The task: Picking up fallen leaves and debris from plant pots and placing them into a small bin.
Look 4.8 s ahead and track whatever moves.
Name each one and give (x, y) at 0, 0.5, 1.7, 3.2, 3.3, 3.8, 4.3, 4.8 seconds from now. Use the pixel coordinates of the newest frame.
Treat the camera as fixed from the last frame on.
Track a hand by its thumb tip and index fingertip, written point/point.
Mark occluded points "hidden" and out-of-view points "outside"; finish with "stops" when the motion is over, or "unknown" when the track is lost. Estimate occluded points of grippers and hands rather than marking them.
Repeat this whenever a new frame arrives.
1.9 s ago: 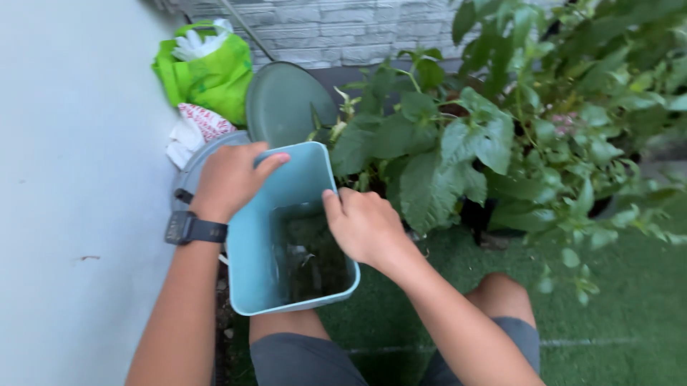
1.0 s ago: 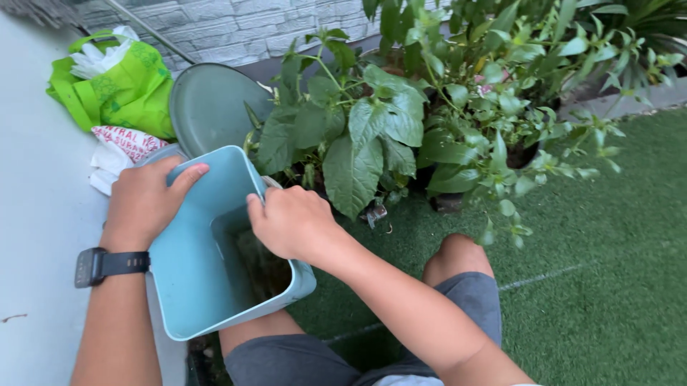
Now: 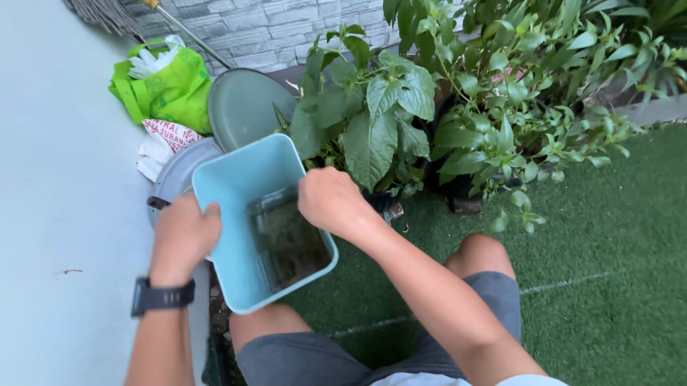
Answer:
light blue plastic bin: (265, 223) (354, 276) (448, 238) (441, 241) (445, 244) (452, 249) (445, 245) (441, 232)
left hand: (215, 205)/(209, 204) (304, 260)/(298, 264) (418, 224)/(407, 219) (428, 260)/(430, 266) (428, 250)/(431, 263) (428, 250)/(427, 259) (425, 248)/(427, 260) (420, 236)/(424, 247)
right hand: (306, 188)/(314, 197) (385, 244)/(404, 264) (439, 221)/(435, 226) (428, 244)/(427, 252) (427, 244)/(425, 253) (432, 252)/(424, 259) (426, 143)/(409, 147) (437, 230)/(434, 234)

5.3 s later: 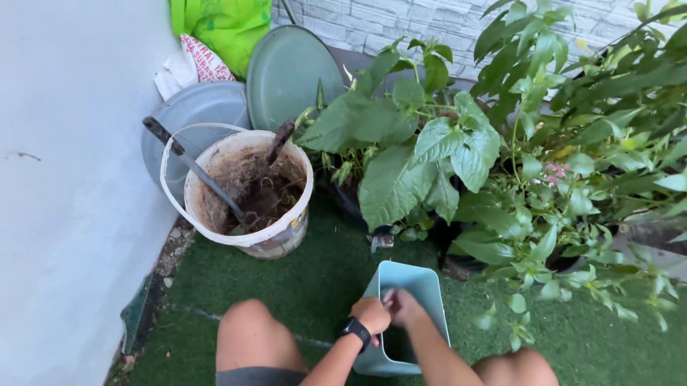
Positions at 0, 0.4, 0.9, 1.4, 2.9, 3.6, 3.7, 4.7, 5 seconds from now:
left hand: (383, 314)/(383, 320) (389, 305)/(388, 316) (384, 302)/(385, 312) (388, 314)/(390, 320) (389, 309)/(389, 318) (384, 300)/(383, 310) stops
right hand: (393, 287)/(395, 289) (466, 165)/(457, 163) (431, 252)/(422, 267) (400, 287)/(398, 290) (393, 293)/(386, 296) (434, 233)/(421, 229) (418, 263)/(411, 269) (398, 171)/(385, 169) (429, 254)/(419, 262)

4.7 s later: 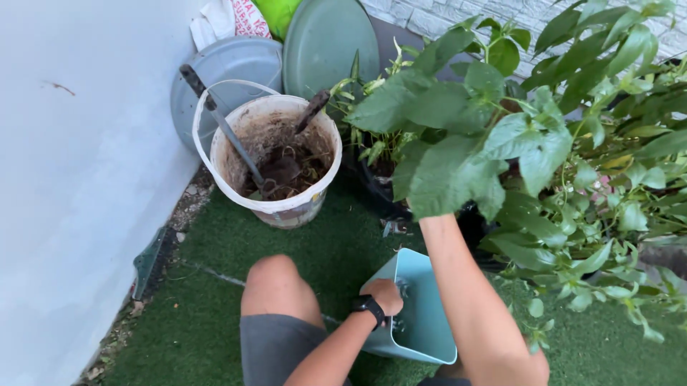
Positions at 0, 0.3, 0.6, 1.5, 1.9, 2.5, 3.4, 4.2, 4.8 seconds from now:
light blue plastic bin: (413, 307) (412, 308) (420, 304) (413, 313) (411, 323) (403, 329) stops
left hand: (392, 300)/(390, 310) (394, 298)/(393, 309) (399, 296)/(397, 302) (402, 284)/(390, 263) (397, 274)/(396, 259) (388, 280)/(390, 266) (390, 288)/(393, 265) (390, 284)/(393, 268) (392, 290)/(392, 264)
right hand: (437, 171)/(423, 166) (443, 262)/(431, 266) (392, 291)/(388, 292) (444, 231)/(426, 244) (427, 278)/(403, 287) (420, 264)/(415, 261) (387, 289)/(381, 299) (449, 232)/(433, 223) (388, 300)/(382, 300)

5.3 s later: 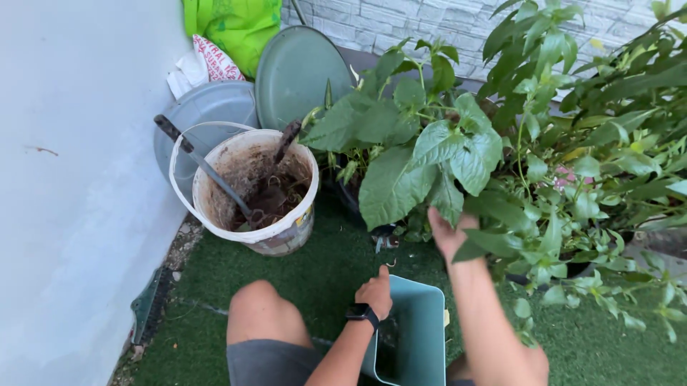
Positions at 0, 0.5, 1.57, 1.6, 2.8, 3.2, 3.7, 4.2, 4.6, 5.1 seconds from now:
light blue plastic bin: (407, 332) (411, 328) (408, 336) (409, 337) (411, 332) (406, 340) (403, 339) (400, 341) (398, 347) (394, 347)
right hand: (463, 205)/(452, 201) (393, 295)/(391, 303) (390, 304)/(383, 312) (386, 304)/(381, 310) (392, 312)/(385, 316) (430, 249)/(420, 240) (426, 311)/(410, 313) (414, 302)/(412, 305) (433, 209)/(421, 200) (415, 329)/(415, 326)

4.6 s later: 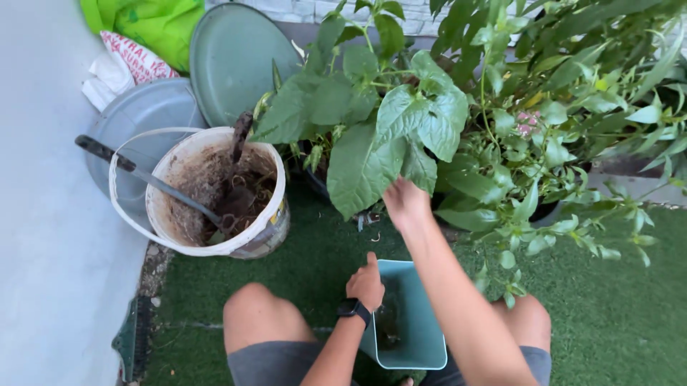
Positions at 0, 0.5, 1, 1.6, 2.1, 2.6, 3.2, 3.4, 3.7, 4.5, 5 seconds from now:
light blue plastic bin: (405, 314) (400, 315) (405, 320) (403, 318) (404, 316) (402, 318) (402, 307) (398, 307) (389, 335) (150, 235) (190, 130)
left hand: (375, 281)/(369, 255) (372, 280)/(368, 258) (375, 285)/(369, 260) (372, 284)/(366, 257) (373, 283)/(367, 257) (371, 283)/(365, 258) (372, 278)/(366, 255) (370, 279)/(361, 267) (360, 292)/(358, 280) (68, 140)/(114, 93) (152, 61)/(185, 35)
right hand: (409, 171)/(395, 164) (417, 294)/(416, 290) (384, 292)/(376, 295) (424, 181)/(417, 173) (384, 302)/(384, 306) (426, 233)/(417, 230) (431, 264)/(429, 255) (425, 301)/(439, 302) (418, 325)/(423, 338) (235, 294)/(236, 328) (240, 179)/(231, 218)

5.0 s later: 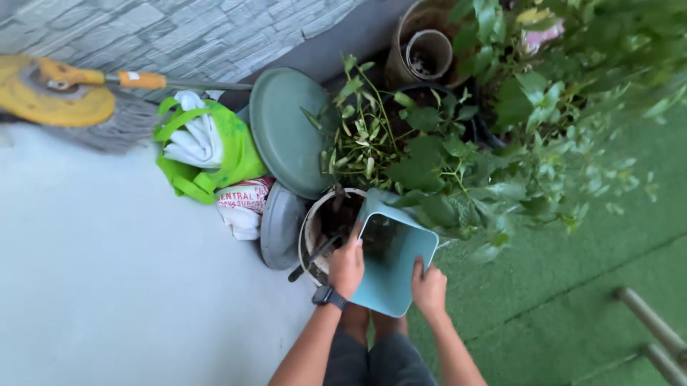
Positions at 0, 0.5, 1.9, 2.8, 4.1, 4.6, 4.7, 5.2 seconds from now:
light blue plastic bin: (389, 255) (394, 252) (392, 252) (385, 239) (387, 232) (383, 243) (385, 243) (386, 237)
left hand: (360, 243)/(359, 220) (365, 235)/(365, 212) (358, 235)/(359, 209) (358, 229)/(358, 205) stops
right hand: (417, 257)/(419, 271) (381, 232)/(376, 236) (375, 219)/(369, 219) (377, 229)/(370, 229) (372, 220)/(365, 221) (442, 157)/(418, 148) (459, 137)/(433, 130) (365, 215)/(374, 227)

